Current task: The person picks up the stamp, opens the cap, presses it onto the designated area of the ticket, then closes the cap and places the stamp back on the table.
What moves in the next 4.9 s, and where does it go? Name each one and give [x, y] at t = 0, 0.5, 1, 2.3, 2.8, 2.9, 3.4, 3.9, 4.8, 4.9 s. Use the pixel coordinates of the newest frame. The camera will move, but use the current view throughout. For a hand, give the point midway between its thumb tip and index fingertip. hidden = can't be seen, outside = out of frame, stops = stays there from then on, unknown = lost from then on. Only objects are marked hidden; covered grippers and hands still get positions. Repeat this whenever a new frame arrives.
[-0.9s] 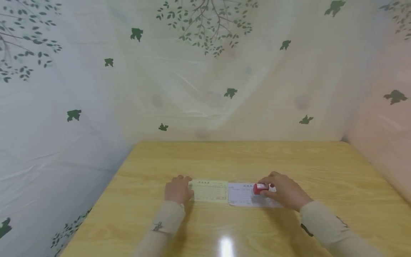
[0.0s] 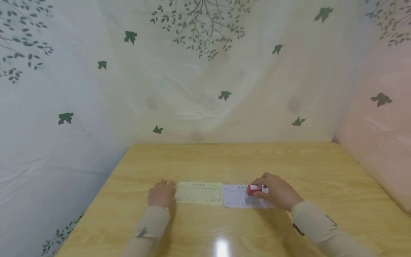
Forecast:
grey stamp cap: hidden hidden hidden [170, 190] [172, 190] [173, 189] [177, 189] [184, 189] [192, 185] [193, 185]
left hand: [174, 192] [172, 192] [170, 192] [169, 191] [172, 189] [173, 189] [177, 189] [185, 188] [193, 185] [194, 184]

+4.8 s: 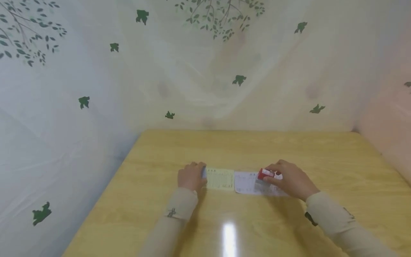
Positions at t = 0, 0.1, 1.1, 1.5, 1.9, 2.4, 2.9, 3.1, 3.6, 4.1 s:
grey stamp cap: [204, 173] [205, 173] [209, 172] [211, 171] [214, 172] [217, 172] [218, 174] [220, 173] [221, 172] [224, 172]
left hand: [205, 172] [206, 172] [210, 171] [213, 171] [216, 172] [219, 172] [220, 174] [222, 172] [224, 172] [227, 171]

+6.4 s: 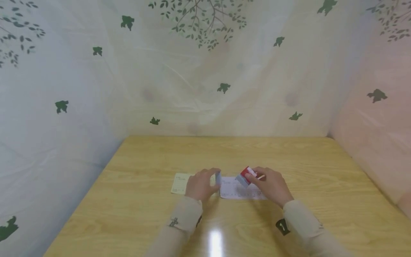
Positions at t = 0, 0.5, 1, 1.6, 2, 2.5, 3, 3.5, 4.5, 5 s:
grey stamp cap: [218, 179] [220, 178] [222, 179] [225, 179] [227, 179] [229, 178] stops
left hand: [221, 179] [223, 179] [224, 179] [227, 180] [229, 179] [231, 178] stops

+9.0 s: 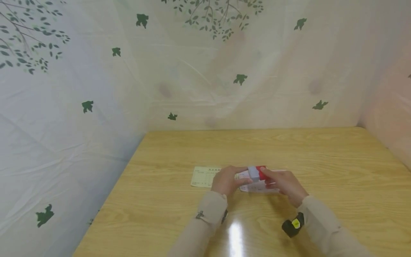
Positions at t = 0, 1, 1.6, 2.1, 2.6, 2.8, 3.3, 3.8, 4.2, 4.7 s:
red stamp with grey base: [260, 173] [261, 171] [264, 170] [265, 171] [266, 170] [266, 170] [267, 170] [270, 170] [272, 170] [278, 169]
grey stamp cap: [251, 173] [253, 174] [257, 174] [259, 175] [260, 174] [259, 175] [261, 175] [264, 175] [266, 175] [272, 174]
left hand: [251, 175] [243, 175] [235, 173] [232, 173] [231, 172] [230, 172] [227, 172] [222, 172] [218, 172] [213, 172]
right hand: [261, 173] [263, 170] [266, 169] [267, 169] [268, 169] [268, 169] [269, 169] [272, 169] [274, 169] [279, 170]

